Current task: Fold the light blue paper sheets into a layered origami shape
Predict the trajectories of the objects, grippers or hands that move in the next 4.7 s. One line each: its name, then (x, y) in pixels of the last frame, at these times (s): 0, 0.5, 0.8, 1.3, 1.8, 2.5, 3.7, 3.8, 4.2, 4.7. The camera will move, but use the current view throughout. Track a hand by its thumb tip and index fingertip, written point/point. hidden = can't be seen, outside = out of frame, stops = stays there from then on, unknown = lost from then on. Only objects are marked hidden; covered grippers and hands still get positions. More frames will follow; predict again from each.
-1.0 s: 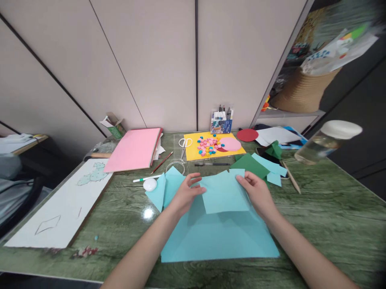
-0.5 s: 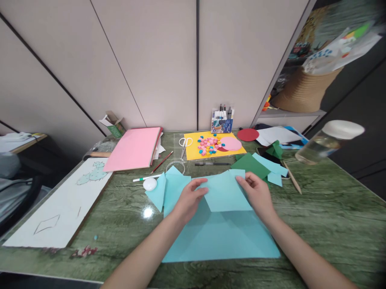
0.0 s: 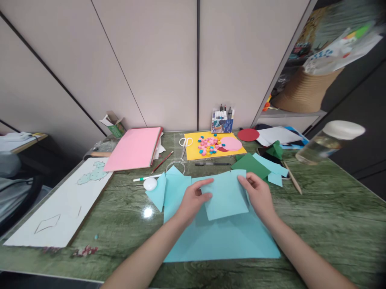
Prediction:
small light blue paper sheet: (225, 194) (220, 191) (217, 189) stops
left hand: (215, 195)/(214, 182) (210, 191)/(208, 175) (206, 188)/(205, 171) (206, 188)/(204, 171) (207, 188)/(204, 171) (207, 188)/(204, 171) (208, 192)/(210, 181) (208, 191)/(210, 180) stops
right hand: (238, 176)/(245, 186) (238, 177)/(246, 188) (236, 179)/(242, 188) (236, 179)/(241, 188) (236, 179)/(242, 188) (236, 178)/(243, 189) (234, 179)/(237, 186) (234, 179)/(240, 188) stops

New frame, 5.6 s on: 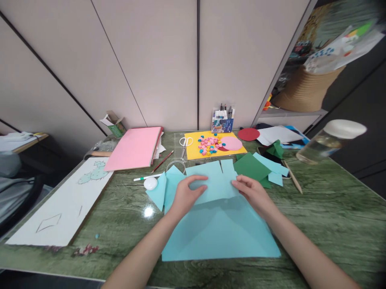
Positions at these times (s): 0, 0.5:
left hand: (205, 186)/(208, 179) (207, 189)/(205, 170)

